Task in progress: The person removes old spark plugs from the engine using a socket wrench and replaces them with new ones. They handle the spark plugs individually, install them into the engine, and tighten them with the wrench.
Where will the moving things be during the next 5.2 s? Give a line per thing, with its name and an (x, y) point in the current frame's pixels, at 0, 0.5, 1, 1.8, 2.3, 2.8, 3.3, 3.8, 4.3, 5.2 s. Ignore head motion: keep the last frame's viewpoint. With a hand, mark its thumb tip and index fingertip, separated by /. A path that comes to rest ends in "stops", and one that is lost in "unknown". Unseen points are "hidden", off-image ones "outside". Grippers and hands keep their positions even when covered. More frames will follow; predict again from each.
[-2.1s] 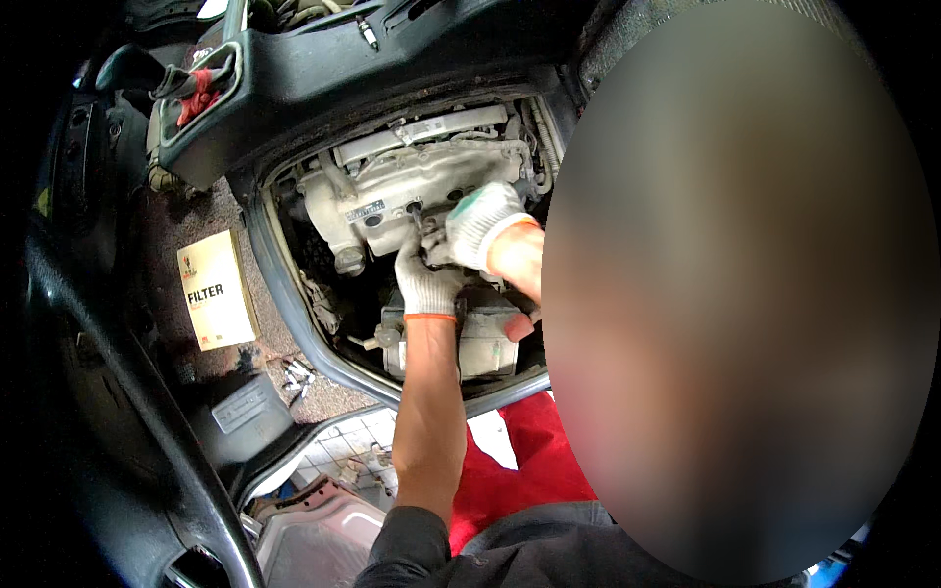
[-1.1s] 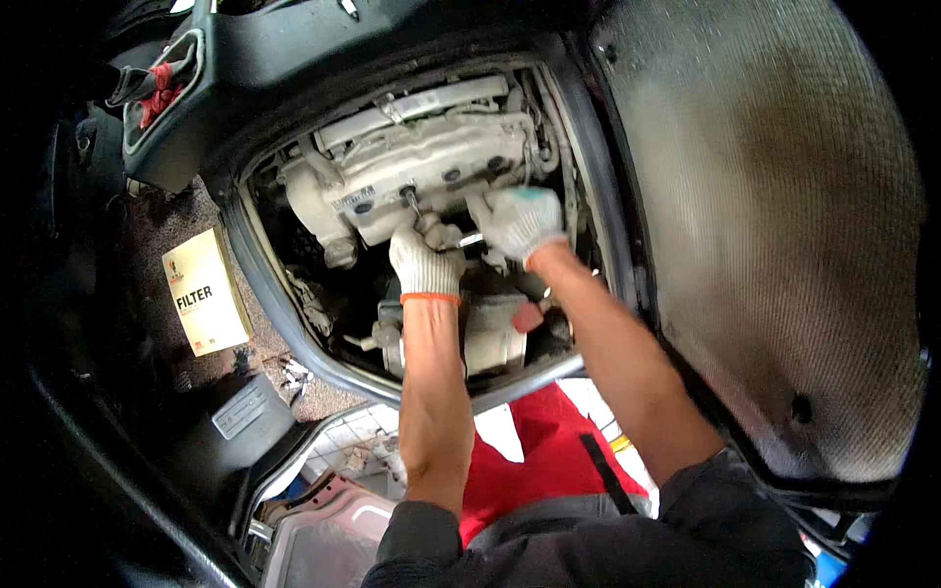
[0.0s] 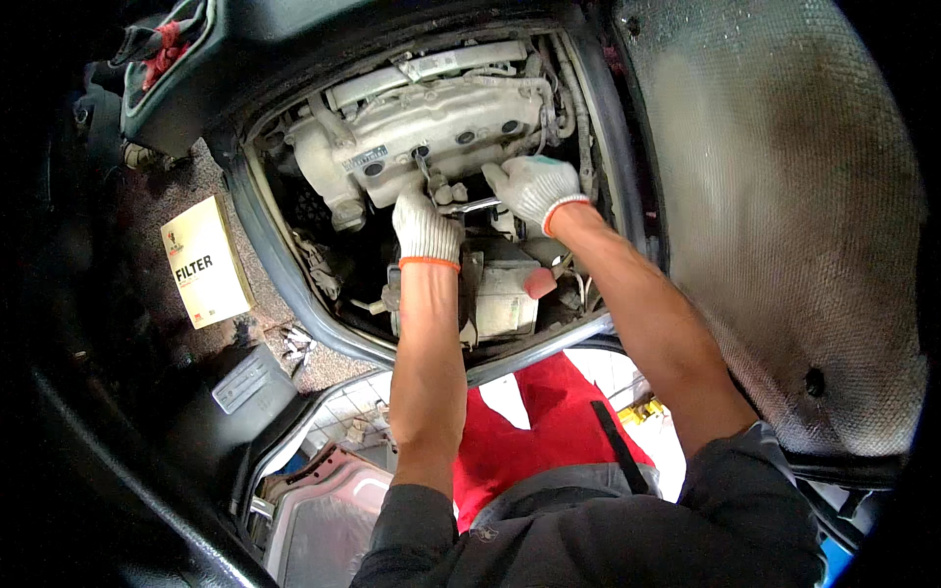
ratchet socket wrench with dark grip and extension bar: (484, 204) (478, 192) (454, 194) (485, 196) (462, 193) (467, 188) (472, 191) (487, 210) (541, 232) (487, 217)
left hand: (417, 170)/(426, 172) (412, 170)/(423, 172) (413, 173)/(424, 169) (411, 173)/(422, 170) (413, 180)/(417, 195) (414, 176)/(422, 178) (414, 177)/(427, 179) (430, 189)/(447, 194) (494, 244)/(519, 235) (465, 214)/(479, 215)
right hand: (489, 166)/(504, 178) (472, 145)/(501, 158) (444, 152)/(468, 143) (492, 146)/(514, 162) (454, 131)/(481, 139) (465, 131)/(490, 139) (468, 135)/(493, 142) (498, 187)/(502, 195) (500, 273)/(509, 252) (498, 241)/(496, 215)

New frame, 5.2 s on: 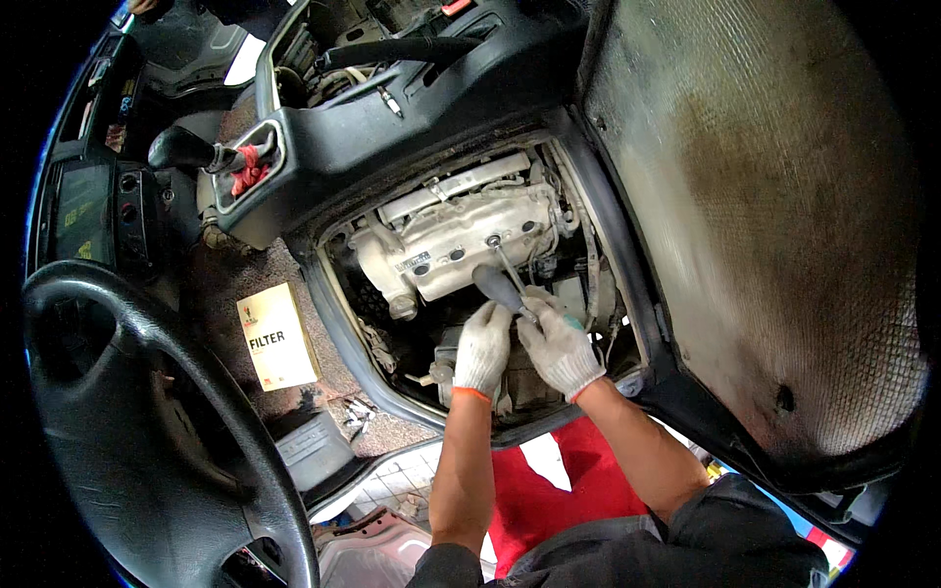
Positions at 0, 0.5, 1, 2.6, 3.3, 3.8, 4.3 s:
ratchet socket wrench with dark grip and extension bar: (516, 304) (483, 286) (537, 217) (483, 289) (482, 293) (497, 222) (487, 287)
left hand: (497, 303)/(510, 303) (441, 276)/(447, 264) (543, 205)/(544, 211) (418, 266)/(436, 287) (420, 267)/(438, 286) (504, 232)/(504, 234) (430, 257)/(440, 283)
right hand: (526, 324)/(523, 302) (508, 291)/(513, 256) (510, 266)/(511, 253) (498, 287)/(505, 283) (499, 287)/(505, 284) (506, 266)/(499, 259) (486, 288)/(493, 283)

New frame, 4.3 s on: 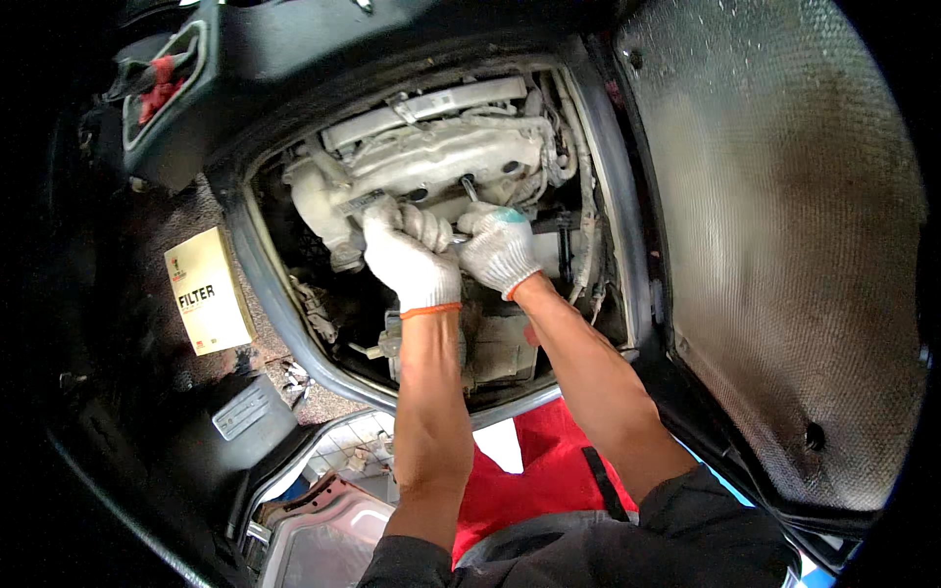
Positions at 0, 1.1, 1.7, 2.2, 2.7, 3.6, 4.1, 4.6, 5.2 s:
ratchet socket wrench with dark grip and extension bar: (454, 238) (474, 322) (516, 317) (484, 215) (497, 225) (569, 144) (497, 213) (494, 214) (516, 154)
left hand: (385, 197)/(395, 231) (415, 290)/(434, 317) (468, 300)/(485, 308) (455, 238)/(453, 226) (461, 196)/(474, 194) (571, 164)/(563, 161) (480, 178)/(484, 206) (481, 172)/(490, 178) (537, 149)/(540, 155)
right hand: (452, 238)/(460, 233) (486, 311)/(497, 304) (530, 307)/(539, 297) (513, 223)/(504, 200) (511, 217)/(505, 204) (515, 201)/(512, 186) (506, 210)/(501, 188) (509, 202)/(511, 192) (511, 201)/(503, 193)

